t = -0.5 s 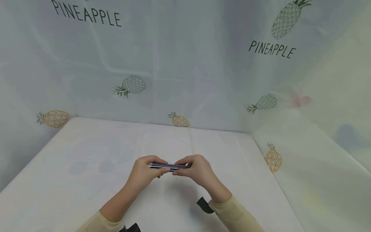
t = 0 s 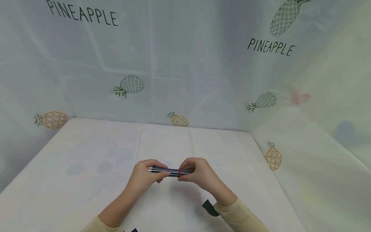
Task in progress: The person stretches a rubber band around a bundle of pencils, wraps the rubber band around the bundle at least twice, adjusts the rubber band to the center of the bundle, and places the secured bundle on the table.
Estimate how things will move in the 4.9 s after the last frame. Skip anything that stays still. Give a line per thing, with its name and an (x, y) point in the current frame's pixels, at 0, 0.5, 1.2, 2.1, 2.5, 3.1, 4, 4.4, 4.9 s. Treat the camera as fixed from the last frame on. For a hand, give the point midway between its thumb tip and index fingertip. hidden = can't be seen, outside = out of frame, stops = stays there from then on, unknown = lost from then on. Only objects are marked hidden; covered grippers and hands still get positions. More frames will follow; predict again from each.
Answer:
bundle of striped pencils: (174, 172) (175, 167) (176, 169) (166, 166) (165, 167) (166, 161) (166, 158) (168, 153) (171, 147)
red rubber band: (179, 173) (179, 167) (177, 169) (164, 167) (163, 167) (166, 160) (165, 158) (167, 153) (170, 147)
left hand: (168, 174) (168, 170) (170, 171) (154, 164) (153, 163) (151, 160) (150, 155) (153, 148) (156, 144)
right hand: (179, 179) (177, 173) (175, 174) (182, 172) (182, 172) (184, 166) (187, 159) (186, 153) (186, 142)

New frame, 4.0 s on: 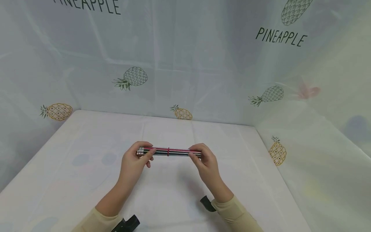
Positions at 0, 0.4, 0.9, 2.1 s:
bundle of striped pencils: (169, 152) (171, 148) (174, 141) (171, 145)
red rubber band: (168, 152) (170, 148) (173, 141) (169, 145)
left hand: (154, 149) (156, 142) (159, 138) (156, 147)
right hand: (190, 154) (190, 148) (189, 137) (185, 148)

